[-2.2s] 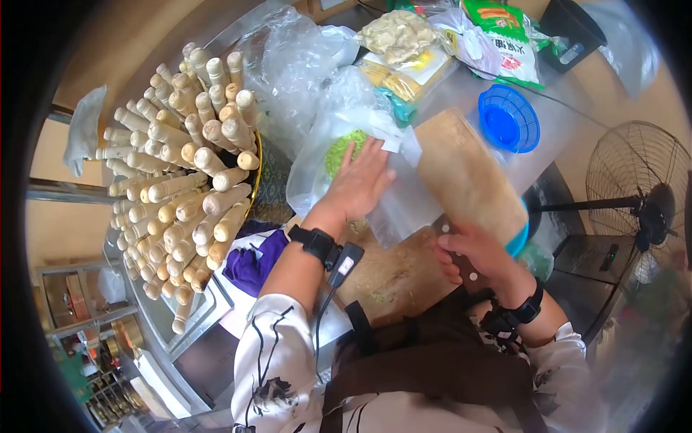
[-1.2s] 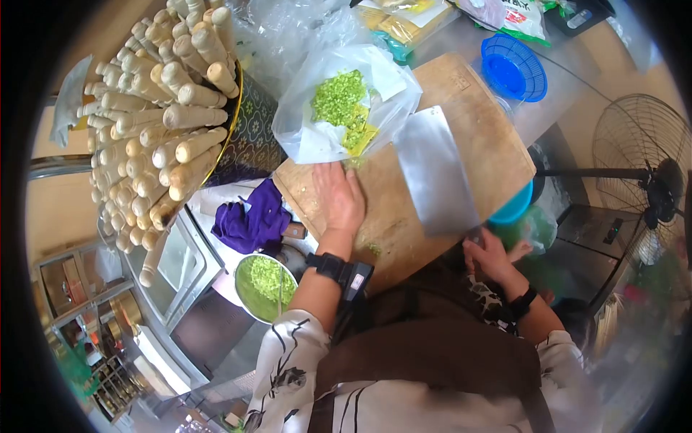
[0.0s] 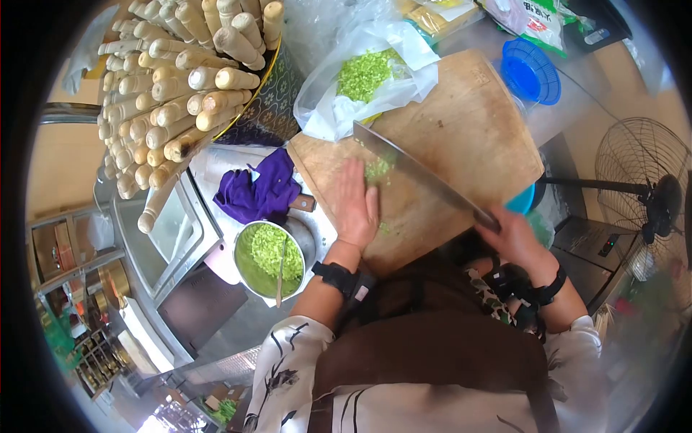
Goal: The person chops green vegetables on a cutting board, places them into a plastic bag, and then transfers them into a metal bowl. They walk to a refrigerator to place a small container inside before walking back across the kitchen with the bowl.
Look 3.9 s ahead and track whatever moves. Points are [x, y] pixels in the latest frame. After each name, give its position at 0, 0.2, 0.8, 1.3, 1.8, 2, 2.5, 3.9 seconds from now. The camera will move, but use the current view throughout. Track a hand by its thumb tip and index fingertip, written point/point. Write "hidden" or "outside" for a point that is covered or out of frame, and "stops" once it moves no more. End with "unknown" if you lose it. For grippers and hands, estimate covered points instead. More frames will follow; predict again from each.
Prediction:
steel cleaver with wooden handle: [419, 173] [428, 184] [417, 247] [447, 180] [449, 197] [406, 201] [430, 185] [428, 203]
small pile of chopped greens: [377, 170] [375, 172] [375, 172] [375, 172] [375, 172] [379, 164] [394, 139] hidden
left hand: [373, 188]/[360, 162] [331, 194]/[324, 170] [279, 197]/[291, 173] [362, 172]/[348, 150] [383, 180]/[360, 154] [405, 192]/[379, 160] [425, 132]/[396, 87] [410, 170]/[380, 127]
right hand: [481, 229]/[490, 222] [491, 243]/[497, 234] [494, 261]/[495, 251] [493, 251]/[497, 250] [463, 264]/[464, 264] [432, 268]/[436, 267] [466, 274]/[467, 272] [481, 264]/[485, 262]

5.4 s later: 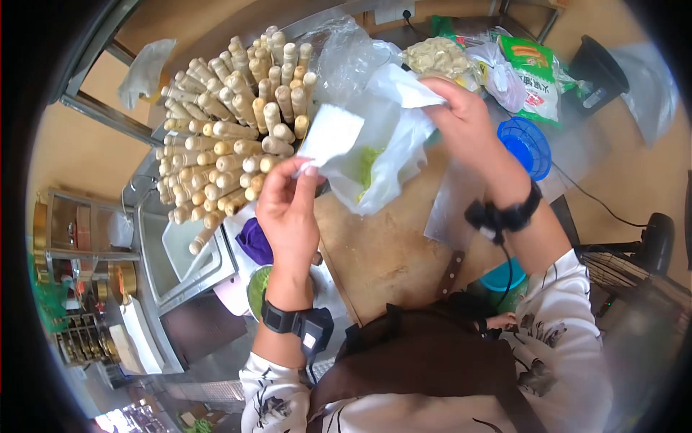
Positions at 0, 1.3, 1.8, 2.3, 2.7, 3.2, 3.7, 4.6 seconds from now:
white plastic bag with yellow logo: [370, 146] [302, 361] [271, 322] [351, 180] [371, 189] [380, 189] [387, 194] [353, 200]
left hand: [309, 169]/[309, 161] [291, 417]/[287, 397] [240, 338]/[234, 314] [326, 230]/[302, 194] [288, 287]/[275, 266] [285, 288]/[283, 288] [274, 287]/[270, 281] [349, 328]/[362, 331]
right hand: [424, 100]/[409, 92] [354, 216]/[354, 193] [363, 276]/[353, 259] [355, 269]/[352, 261] [368, 297]/[368, 294] [340, 248]/[338, 247] [429, 258]/[430, 248] [393, 240]/[386, 237]

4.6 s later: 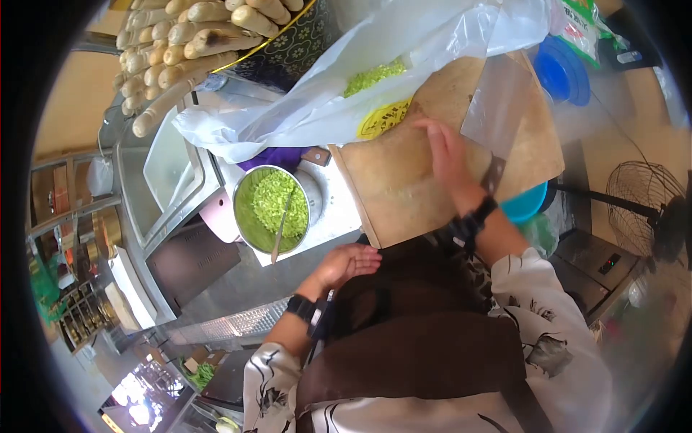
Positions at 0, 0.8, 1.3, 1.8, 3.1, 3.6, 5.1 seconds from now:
white plastic bag with yellow logo: [373, 81] [373, 81] [373, 81] [373, 81] [398, 102] [473, 89] [374, 172]
left hand: [362, 249]/[377, 252] [382, 224]/[406, 232] [382, 233]/[401, 237] [324, 230]/[337, 249] [401, 138]/[399, 90] [442, 230]/[396, 104] outside/[355, 415]
right hand: [430, 130]/[419, 128] [368, 172]/[366, 183] [376, 240]/[377, 245] [416, 220]/[412, 221] [380, 106]/[374, 66] [443, 205]/[301, 177] unknown

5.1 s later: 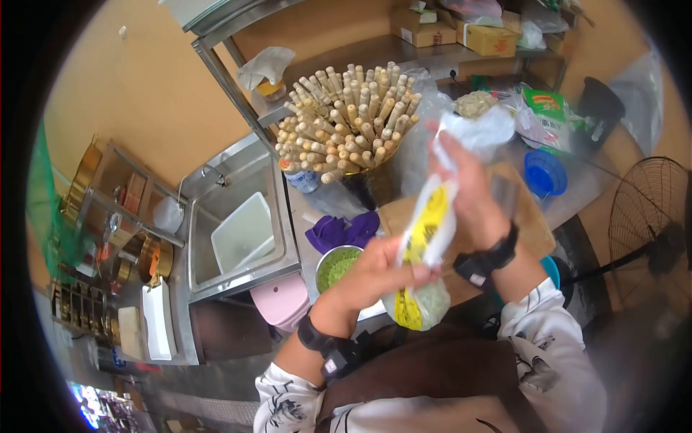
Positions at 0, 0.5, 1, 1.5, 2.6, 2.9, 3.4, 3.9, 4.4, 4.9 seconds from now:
white plastic bag with yellow logo: [428, 233] [378, 231] [398, 230] [425, 312] [335, 307] [322, 310] [302, 336] [303, 343] [291, 367] [305, 400]
metal bowl of chopped greens: [342, 273] [342, 273] [342, 273] [342, 273] [342, 273] [342, 273] [342, 273] [342, 273] [349, 276] [271, 333]
left hand: [428, 271]/[438, 256] [364, 194]/[358, 186] [400, 247]/[393, 226] [400, 325]/[411, 304] [270, 331]/[259, 324] [262, 316]/[253, 312] [299, 326]/[276, 289] [303, 335]/[302, 307] [253, 348]/[275, 348] [263, 378]/[270, 372]
right hand: [444, 136]/[430, 128] [381, 287]/[378, 276] [420, 231]/[420, 239] [407, 293]/[373, 272] [286, 322]/[282, 313] [289, 322]/[287, 308] [281, 318]/[283, 313] [289, 327]/[286, 318] [371, 275]/[375, 268] [290, 321]/[285, 317]

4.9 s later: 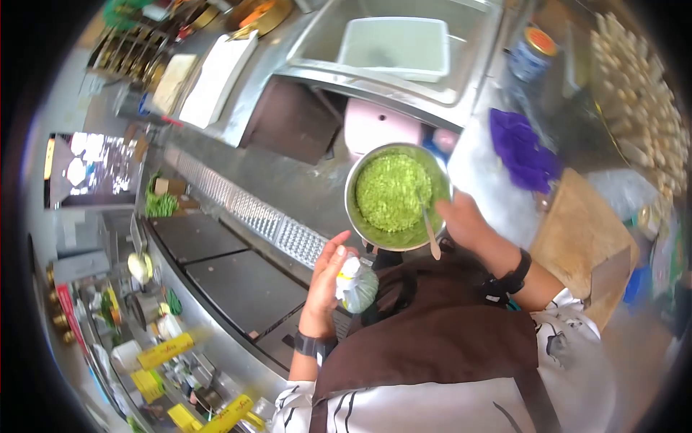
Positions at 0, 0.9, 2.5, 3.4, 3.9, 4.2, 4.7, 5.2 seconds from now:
white plastic bag with yellow logo: [356, 286] [213, 255] hidden [126, 176] [124, 168] [120, 167] [114, 174] [110, 182]
metal bowl of chopped greens: [398, 196] [206, 212] [150, 177] [127, 171] [126, 167] [120, 170] [115, 177] [112, 185]
left hand: [343, 247]/[349, 235] [195, 240]/[200, 233] [139, 189]/[145, 188] [122, 178]/[126, 176] [121, 172]/[125, 171] [117, 173]/[120, 172] [112, 180]/[114, 178] [108, 186]/[112, 191]
right hand: [440, 205]/[430, 190] [162, 184]/[157, 190] [136, 152]/[143, 152] [123, 147]/[126, 150] [125, 136]/[129, 137] [118, 144]/[121, 147] [122, 145]/[125, 145] [118, 159]/[120, 159]

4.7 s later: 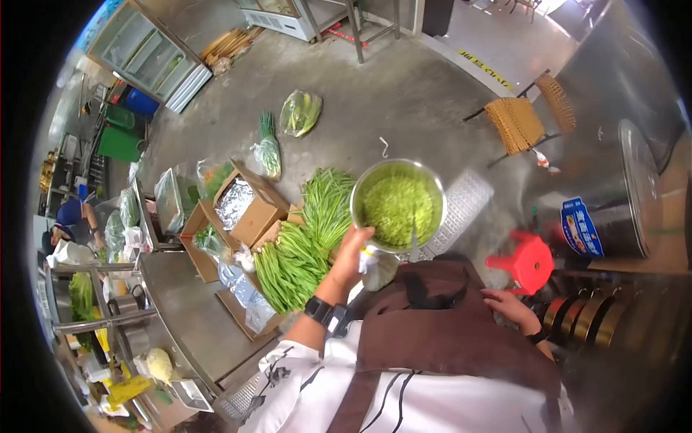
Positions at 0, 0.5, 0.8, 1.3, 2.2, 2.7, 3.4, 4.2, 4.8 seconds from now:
white plastic bag with yellow logo: [375, 268] [404, 135] [397, 118] [321, 58] [281, 24] [237, 23] [198, 26] [178, 34] [190, 23]
metal bowl of chopped greens: [398, 206] [413, 96] [398, 82] [325, 38] [275, 23] [230, 24] [195, 27] [187, 26] [202, 12]
left hand: [363, 229]/[375, 228] [399, 107]/[381, 108] [387, 98]/[371, 102] [316, 47]/[310, 52] [273, 24]/[277, 30] [228, 25]/[232, 26] [194, 26]/[197, 28] [181, 30]/[182, 31] [195, 17]/[196, 18]
right hand: [485, 303]/[482, 293] [506, 144]/[503, 147] [457, 80]/[454, 84] [406, 45]/[404, 50] outside/[302, 3] [274, 3]/[280, 6] outside outside [191, 1]/[195, 4]

